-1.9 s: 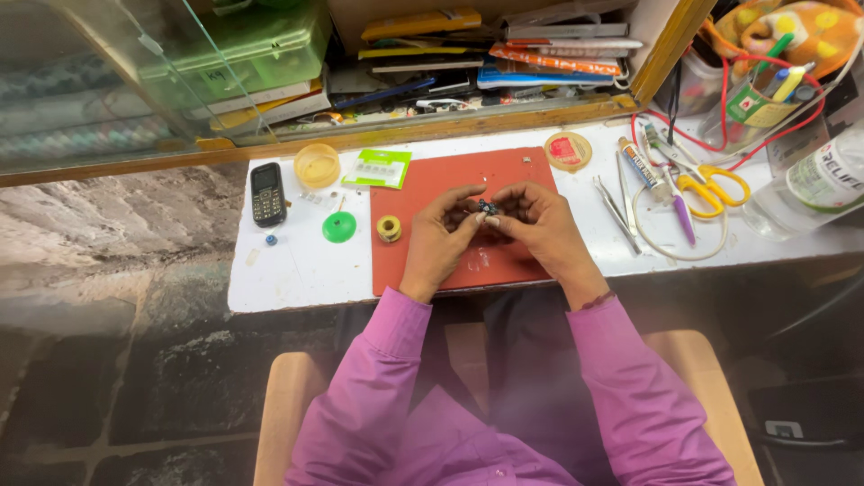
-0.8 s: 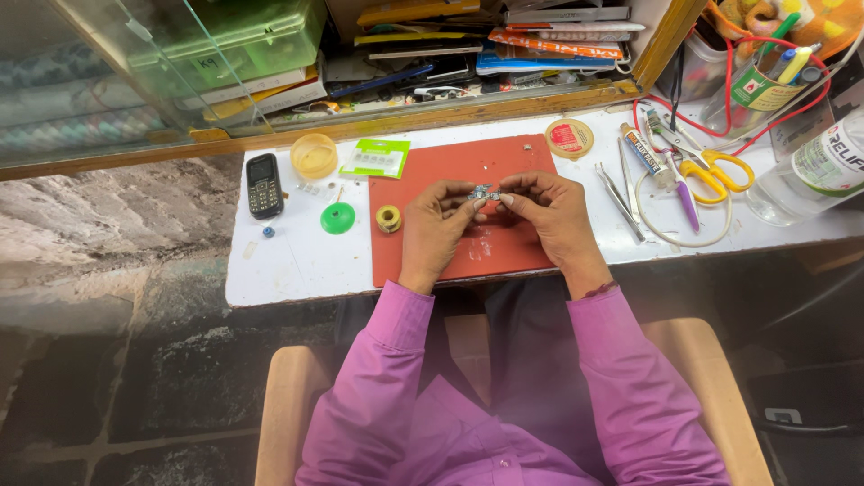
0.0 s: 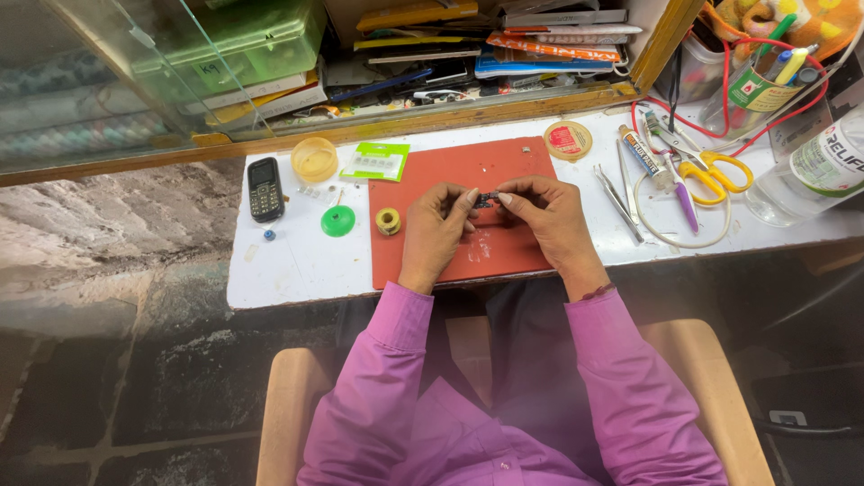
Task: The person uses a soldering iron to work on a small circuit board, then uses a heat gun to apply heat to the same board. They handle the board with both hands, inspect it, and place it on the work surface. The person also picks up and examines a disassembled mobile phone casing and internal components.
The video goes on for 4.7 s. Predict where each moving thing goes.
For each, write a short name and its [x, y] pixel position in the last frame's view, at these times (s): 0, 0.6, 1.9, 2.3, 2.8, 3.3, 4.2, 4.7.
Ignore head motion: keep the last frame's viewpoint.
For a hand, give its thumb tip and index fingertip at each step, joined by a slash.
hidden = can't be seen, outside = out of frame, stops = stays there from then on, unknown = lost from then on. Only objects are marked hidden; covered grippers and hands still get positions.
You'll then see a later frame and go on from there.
right hand: [505, 197]/[502, 192] [506, 198]/[503, 189] [507, 197]/[501, 188] [507, 197]/[500, 189] [507, 198]/[501, 190] [508, 199]/[502, 192] [590, 146]/[593, 143] [646, 126]/[666, 123]

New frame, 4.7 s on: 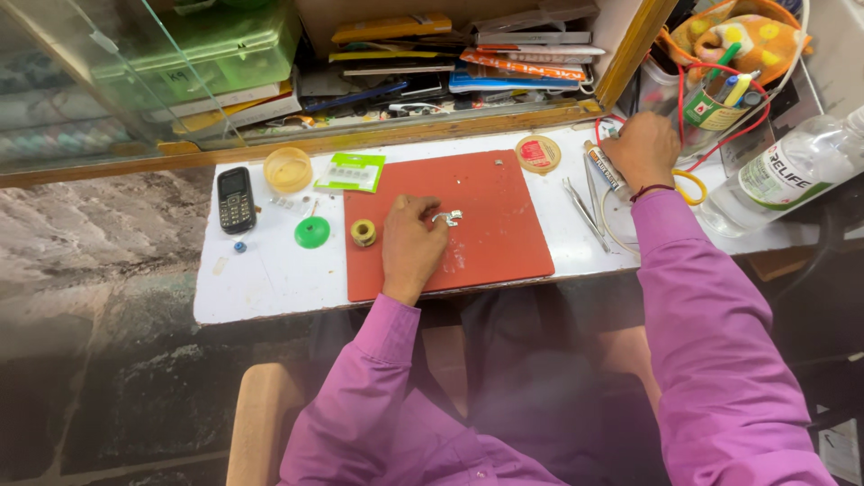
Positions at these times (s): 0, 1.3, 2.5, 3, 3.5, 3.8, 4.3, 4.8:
small circuit board: [448, 217] [449, 220] [449, 217] [465, 198] stops
purple and white toothbrush: hidden hidden [784, 338] [526, 407] [489, 228] [496, 236] [486, 221] [479, 217]
yellow solder wire spool: [363, 232] [340, 219] [311, 205] stops
left hand: [440, 217]/[436, 204] [347, 227]/[339, 208] [448, 227]/[439, 213] [461, 202]/[453, 195] [461, 203]/[457, 197] stops

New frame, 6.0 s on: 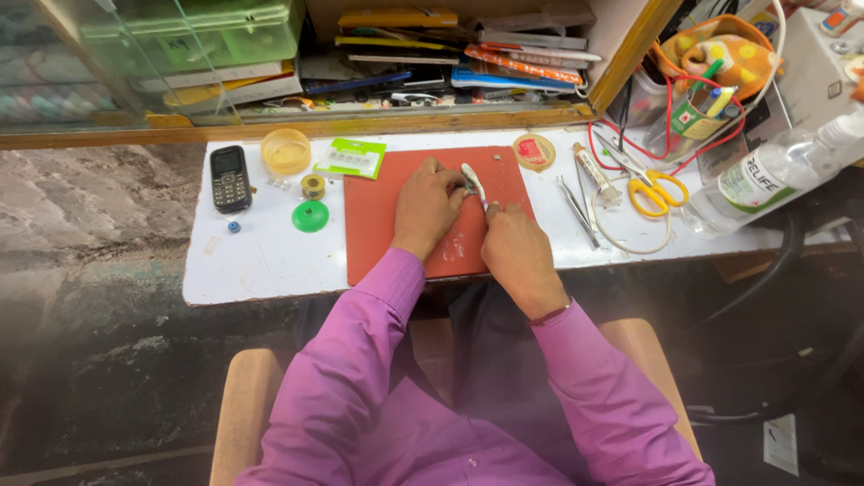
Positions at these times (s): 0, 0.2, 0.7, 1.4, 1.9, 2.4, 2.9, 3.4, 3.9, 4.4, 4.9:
purple and white toothbrush: [483, 201] [493, 219] [498, 219] [480, 205] [481, 221] [494, 219] [519, 213] [492, 207] [498, 211] [495, 218] [482, 216]
left hand: [467, 191]/[462, 183] [466, 190]/[460, 183] [466, 189]/[460, 182] [465, 190]/[461, 184] [456, 188]/[461, 181] [459, 188]/[458, 181] [465, 194]/[462, 190] [467, 192]/[465, 189] [465, 191]/[461, 188] [458, 191]/[460, 188] [456, 191]/[450, 170]
right hand: [501, 228]/[500, 218] [507, 250]/[509, 232] [511, 252]/[513, 233] [496, 238]/[496, 224] [500, 253]/[501, 237] [513, 248]/[509, 234] [531, 236]/[531, 218] [509, 239]/[501, 217] [510, 245]/[505, 225] [512, 248]/[503, 224] [504, 248]/[495, 226]

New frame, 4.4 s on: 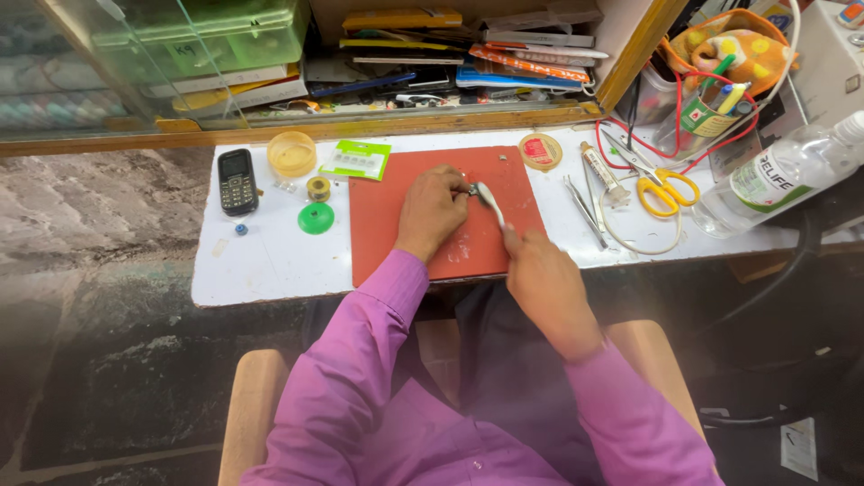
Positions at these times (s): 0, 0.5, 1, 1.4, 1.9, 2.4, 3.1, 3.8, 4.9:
left hand: [462, 194]/[465, 191] [460, 193]/[454, 172] [451, 194]/[455, 167] [459, 193]/[461, 172] [467, 195]/[468, 189] stops
right hand: [516, 250]/[508, 227] [509, 251]/[499, 229] [519, 251]/[503, 234] [518, 260]/[505, 241] [517, 248]/[509, 226] [513, 242]/[506, 225] [515, 270]/[512, 243] [505, 235]/[502, 224] [516, 249]/[507, 230]

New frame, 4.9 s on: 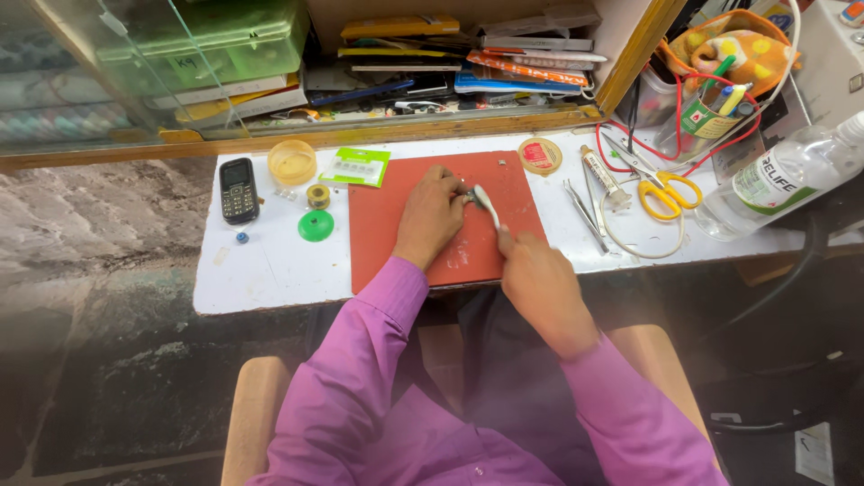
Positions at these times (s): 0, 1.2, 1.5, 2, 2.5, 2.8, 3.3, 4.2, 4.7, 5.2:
purple and white toothbrush: [495, 221] [490, 219] [489, 211] [487, 213] [490, 223] [488, 222] [567, 189] [575, 173] [577, 172] [571, 168]
right hand: [514, 253]/[505, 235] [510, 250]/[500, 226] [510, 240]/[502, 222] [509, 246]/[498, 225] [519, 253]/[505, 233] [510, 251]/[499, 233] [566, 217]/[569, 191] [571, 207]/[577, 181] [571, 206]/[576, 180] [564, 184]/[573, 170]

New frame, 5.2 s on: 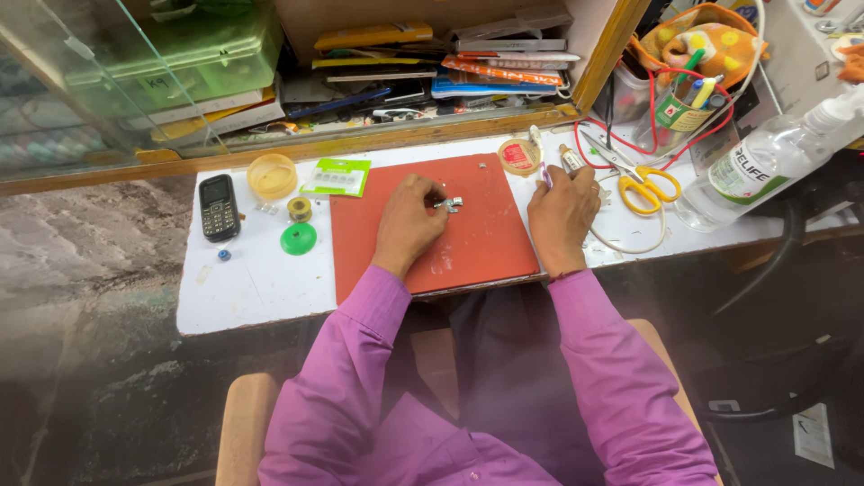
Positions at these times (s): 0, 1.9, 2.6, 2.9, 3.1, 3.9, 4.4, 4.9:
black hot air gun with hose: hidden [759, 196] [554, 239] [559, 242] [561, 242] [557, 242] [553, 244] [550, 242]
left hand: [444, 207]/[440, 202] [446, 208]/[439, 199] [429, 207]/[435, 191] [424, 198]/[433, 189] stops
right hand: [541, 183]/[550, 169] [830, 205]/[795, 197] [555, 251]/[568, 229] [556, 248]/[568, 230] [557, 248]/[568, 229] [555, 249]/[566, 230] [552, 253]/[563, 233] [550, 253]/[559, 232]

